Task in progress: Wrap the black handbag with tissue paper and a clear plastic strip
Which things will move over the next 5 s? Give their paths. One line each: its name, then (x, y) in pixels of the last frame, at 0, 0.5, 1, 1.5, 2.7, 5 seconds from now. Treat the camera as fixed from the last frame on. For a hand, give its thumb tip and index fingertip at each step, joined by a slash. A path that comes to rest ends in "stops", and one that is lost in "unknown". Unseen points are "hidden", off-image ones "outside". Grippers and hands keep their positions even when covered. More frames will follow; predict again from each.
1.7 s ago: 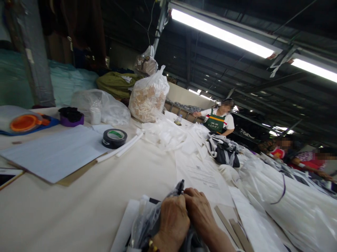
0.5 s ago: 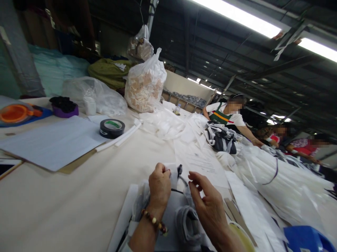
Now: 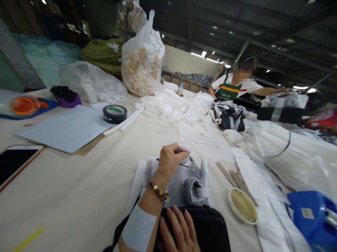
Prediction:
clear plastic strip: (182, 157) (180, 221) (177, 220) (179, 224) (177, 242) (175, 235)
left hand: (189, 154)/(187, 155) (170, 240)/(183, 236) outside/(181, 250) outside outside outside

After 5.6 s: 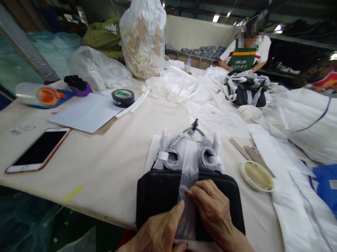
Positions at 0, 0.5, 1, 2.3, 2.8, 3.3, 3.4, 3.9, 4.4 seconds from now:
clear plastic strip: (189, 182) (189, 172) (190, 169) hidden hidden (189, 176) (189, 176) (186, 184) (188, 177)
piece of clear tape: hidden hidden hidden hidden outside (240, 204) (207, 198) (186, 182) (190, 177)
left hand: (183, 244)/(181, 207) (186, 218)/(191, 212) (185, 219)/(192, 202) unknown
right hand: (193, 190)/(190, 196) (192, 188)/(189, 194) (194, 184)/(190, 192) outside outside unknown

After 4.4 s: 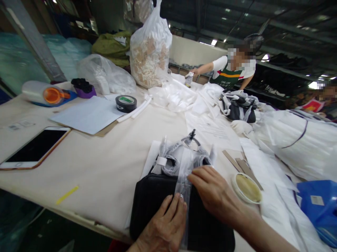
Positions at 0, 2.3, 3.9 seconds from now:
clear plastic strip: (183, 183) (185, 185) (183, 201)
left hand: (180, 223)/(188, 207) (180, 229)/(189, 210) (141, 172)/(142, 161)
right hand: (197, 180)/(188, 183) (241, 224)/(237, 227) unknown

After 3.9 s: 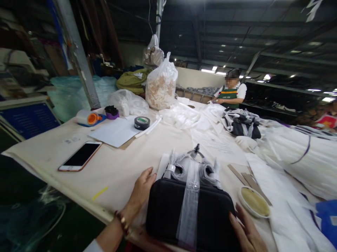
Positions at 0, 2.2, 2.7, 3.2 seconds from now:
black handbag with wrapped straps: (190, 202) (190, 201) (187, 206) (183, 209)

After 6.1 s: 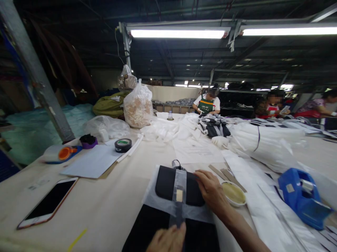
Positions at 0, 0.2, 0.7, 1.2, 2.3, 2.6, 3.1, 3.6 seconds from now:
black handbag with wrapped straps: (176, 213) (180, 209) (181, 199) (182, 203) (181, 215) (180, 224) (174, 223) (176, 222)
white tissue wrapping sheet: (152, 189) (152, 189) (152, 189) (152, 189) (152, 189) (152, 189) (152, 189) (221, 241)
left hand: (177, 227)/(184, 210) (166, 176)/(171, 170) (170, 169)/(171, 174) (169, 170)/(171, 174) (170, 170)/(170, 173) (169, 170)/(169, 174) (163, 173)/(162, 167) (148, 203)/(149, 193)
right hand: (199, 179)/(194, 175) (193, 173)/(185, 173) (187, 174)/(186, 177) (194, 173)/(194, 177) (189, 178)/(191, 179) (185, 178)/(182, 177) (201, 209)/(196, 192) (224, 246)/outside

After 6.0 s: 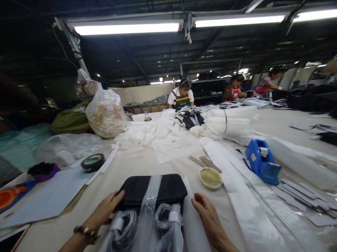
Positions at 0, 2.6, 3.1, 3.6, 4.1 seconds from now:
black handbag with wrapped straps: (150, 213) (147, 210) (147, 210) (145, 217) (142, 214)
white tissue wrapping sheet: (193, 220) outside (173, 247) (174, 245) (170, 230)
left hand: (120, 192)/(120, 193) (141, 180)/(139, 180) outside outside outside
right hand: (194, 201)/(192, 196) (180, 198)/(177, 200) (177, 199)/(175, 202) outside/(171, 248) (162, 238)/(166, 236)

